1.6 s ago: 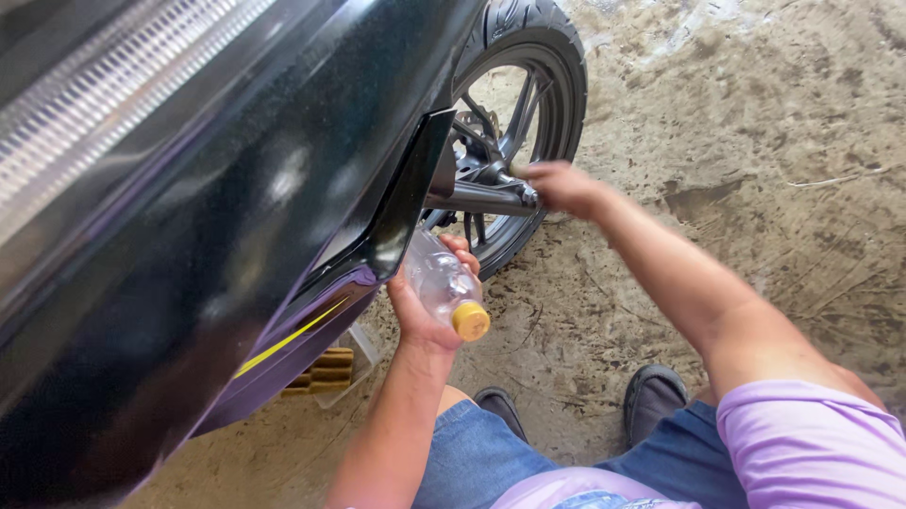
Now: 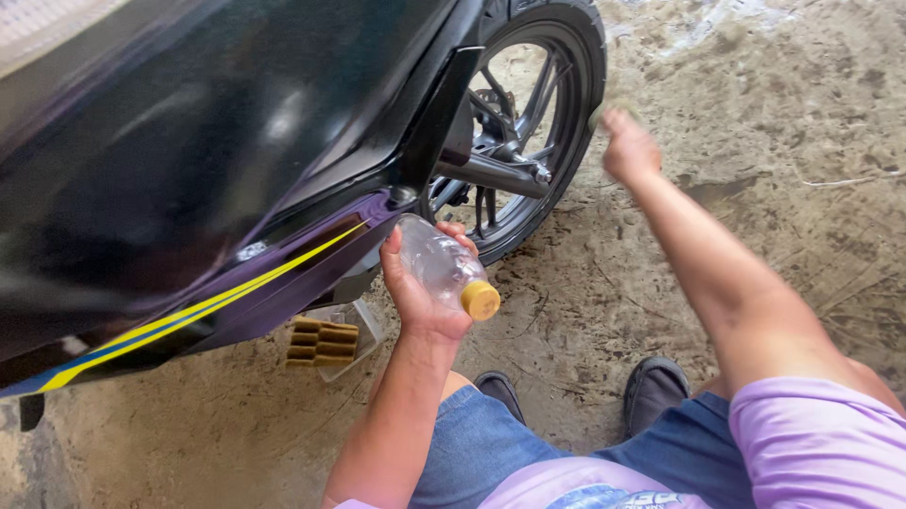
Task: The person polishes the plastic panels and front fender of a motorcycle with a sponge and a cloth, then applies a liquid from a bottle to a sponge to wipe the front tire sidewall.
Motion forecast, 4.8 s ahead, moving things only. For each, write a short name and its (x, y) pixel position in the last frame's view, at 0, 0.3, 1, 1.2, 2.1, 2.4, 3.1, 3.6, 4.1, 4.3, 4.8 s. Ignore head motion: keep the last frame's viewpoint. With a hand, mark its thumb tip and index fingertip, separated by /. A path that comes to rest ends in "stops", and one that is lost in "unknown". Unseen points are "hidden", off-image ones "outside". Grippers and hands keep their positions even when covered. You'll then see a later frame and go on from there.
clear plastic bottle with yellow cap: (440, 263) (440, 252) (473, 289) (490, 289) (492, 288) (497, 318) (413, 447) (371, 416) (388, 437) (385, 459) (392, 496)
round yellow sponge pad: (599, 116) (482, 148) outside outside (611, 138) (619, 206) (597, 300) (549, 274) (553, 292) (555, 299) (559, 314)
motorcycle front wheel with black fender: (512, 139) (512, 139) (512, 139) (512, 139) (536, 173) (523, 236) (521, 294) (450, 329) stops
left hand: (393, 228)/(434, 228) (391, 216)/(427, 215) (420, 242)/(461, 246) (447, 243)/(485, 248) (446, 247)/(481, 249) (445, 297)/(473, 282) (359, 461)/(384, 417) (279, 446)/(310, 385) (304, 445)/(330, 398) (293, 472)/(309, 429) outside/(352, 471)
right hand: (613, 115)/(602, 103) (518, 142)/(498, 134) (647, 3)/(638, 19) outside (597, 108)/(590, 81) (614, 243)/(602, 199) (611, 342)/(604, 302) (532, 273)/(525, 276) (550, 281)/(551, 284) (529, 283)/(524, 288) (564, 315)/(554, 311)

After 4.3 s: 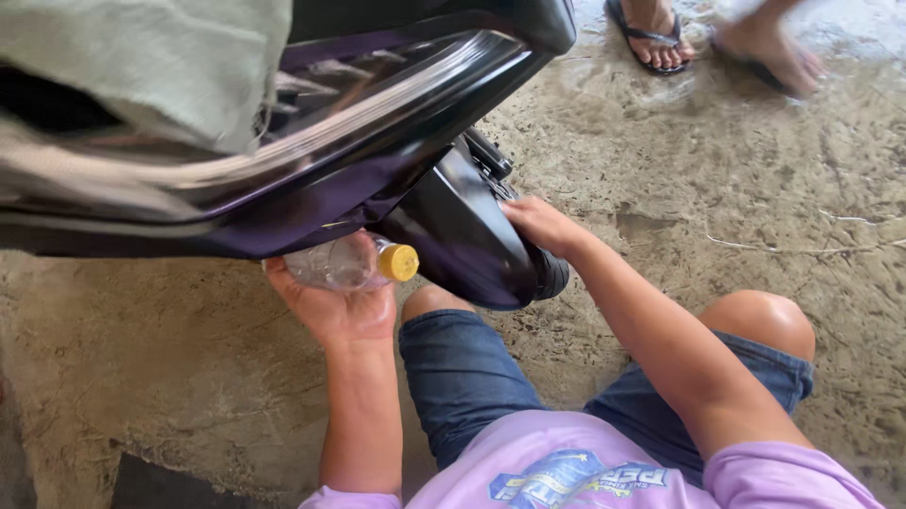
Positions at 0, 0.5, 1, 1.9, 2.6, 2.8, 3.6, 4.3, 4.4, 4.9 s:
clear plastic bottle with yellow cap: (345, 263) (334, 303) (386, 309) (335, 348) (339, 326) (351, 323) (357, 321) (349, 327) stops
round yellow sponge pad: (512, 235) (509, 252) (489, 231) hidden (379, 157) (393, 180) (390, 160) (421, 184) (425, 187) (443, 202)
left hand: (269, 240)/(298, 208) (262, 313)/(311, 270) (304, 320)/(352, 288) (245, 343)/(305, 296) (261, 329)/(314, 283) (269, 322)/(323, 279) (279, 321)/(329, 274) (267, 332)/(318, 272) (265, 332)/(318, 275) (267, 331)/(313, 283)
right hand: (498, 211)/(491, 220) (514, 251)/(505, 250) (490, 245)/(487, 241) (482, 205)/(466, 196) (395, 183)/(378, 154) (412, 202)/(399, 176) (392, 183)/(385, 157) (437, 222)/(441, 207) (438, 215)/(443, 198) (471, 236)/(445, 220)

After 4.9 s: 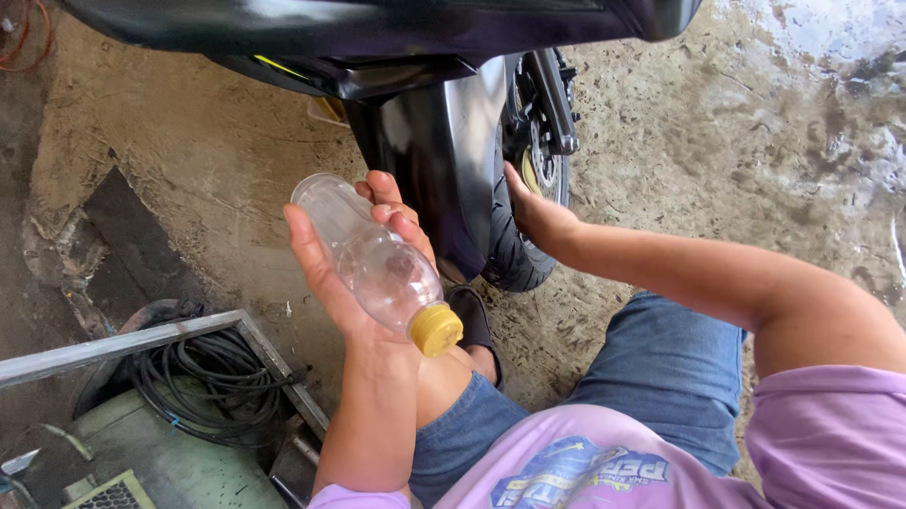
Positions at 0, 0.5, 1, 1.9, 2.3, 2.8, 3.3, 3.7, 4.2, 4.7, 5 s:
clear plastic bottle with yellow cap: (372, 259) (376, 254) (412, 269) (504, 230) (484, 229) (464, 213) (443, 213) (433, 227) (411, 293) (405, 311) (411, 375)
round yellow sponge pad: (529, 173) (557, 189) (581, 204) (580, 87) hidden hidden hidden (591, 181) (578, 232) (563, 289) (521, 258)
left hand: (287, 210)/(362, 193) (290, 206)/(373, 186) (337, 220)/(428, 193) (430, 194)/(520, 166) (414, 183)/(495, 155) (390, 157)/(462, 135) (365, 152)/(430, 117) (358, 173)/(432, 138) (331, 242)/(406, 201) (319, 269)/(405, 235) (316, 352)/(412, 307)
right hand: (534, 223)/(519, 191) (514, 229)/(498, 200) (592, 204)/(583, 202) (593, 139)/(605, 87) (645, 86)/(633, 77) (594, 46)/(599, 52) (595, 57)/(608, 67) (578, 179)/(597, 191) (610, 128)/(611, 113) (572, 296)/(559, 289) (523, 279)/(520, 227)

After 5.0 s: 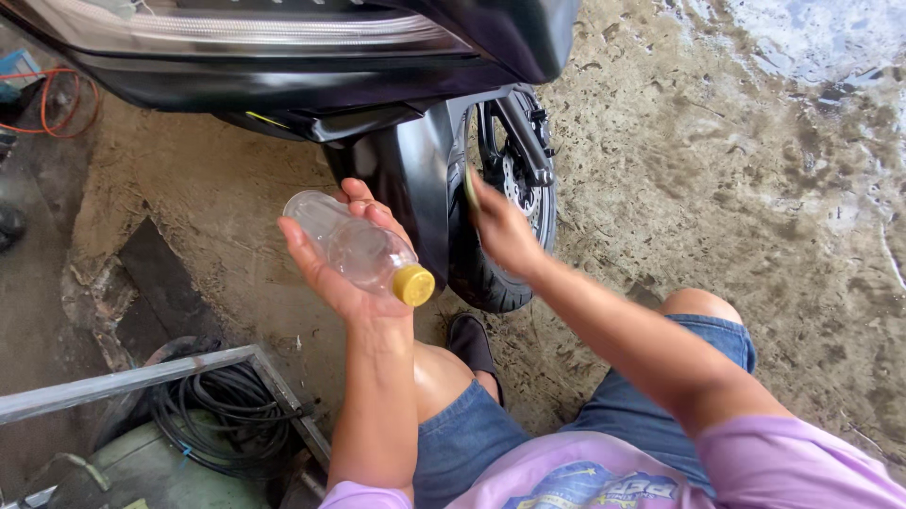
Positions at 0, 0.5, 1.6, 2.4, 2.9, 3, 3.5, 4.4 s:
clear plastic bottle with yellow cap: (355, 246) (359, 311) (401, 235) (327, 271) (318, 248) (315, 258) (311, 257) (368, 195)
round yellow sponge pad: (471, 189) (524, 306) (538, 270) (512, 145) (521, 223) (533, 284) (511, 337) (597, 212)
left hand: (278, 221)/(349, 186) (274, 315)/(310, 263) (308, 220)/(351, 197) (248, 244)/(319, 229) (234, 236)/(298, 211) (228, 238)/(291, 216) (237, 245)/(301, 216) (320, 173)/(361, 150)
right hand: (475, 207)/(468, 163) (545, 318)/(520, 292) (575, 247)/(541, 232) (512, 192)/(506, 143) (529, 261)/(522, 215) (542, 285)/(530, 246) (545, 339)/(525, 313) (598, 220)/(593, 216)

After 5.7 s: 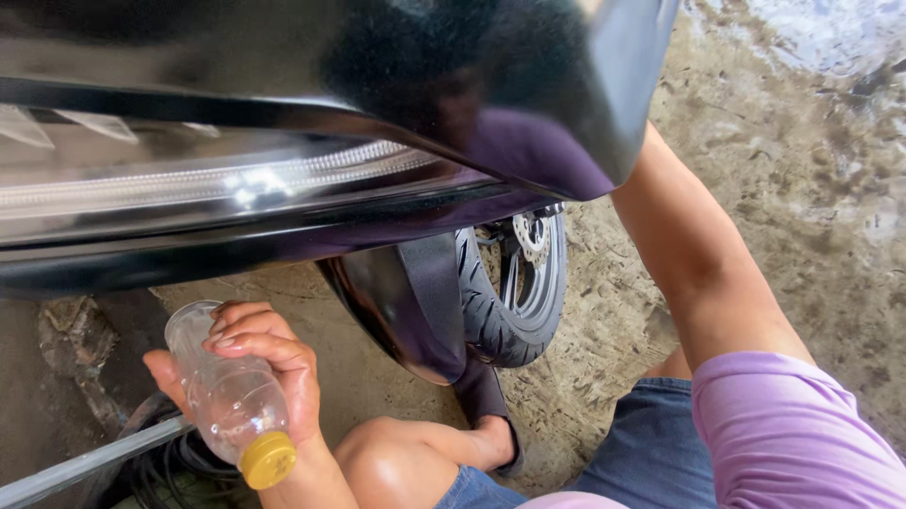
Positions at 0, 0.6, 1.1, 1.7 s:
clear plastic bottle with yellow cap: (228, 390) (194, 469) outside (369, 452)
round yellow sponge pad: hidden hidden (576, 197) (504, 479)
left hand: (148, 362)/(208, 338) (95, 460)/(165, 401) outside (300, 454)/(337, 436)
right hand: (549, 26)/(536, 19) (543, 116)/(542, 87) (573, 190)/(564, 196) (545, 488)/(518, 445)

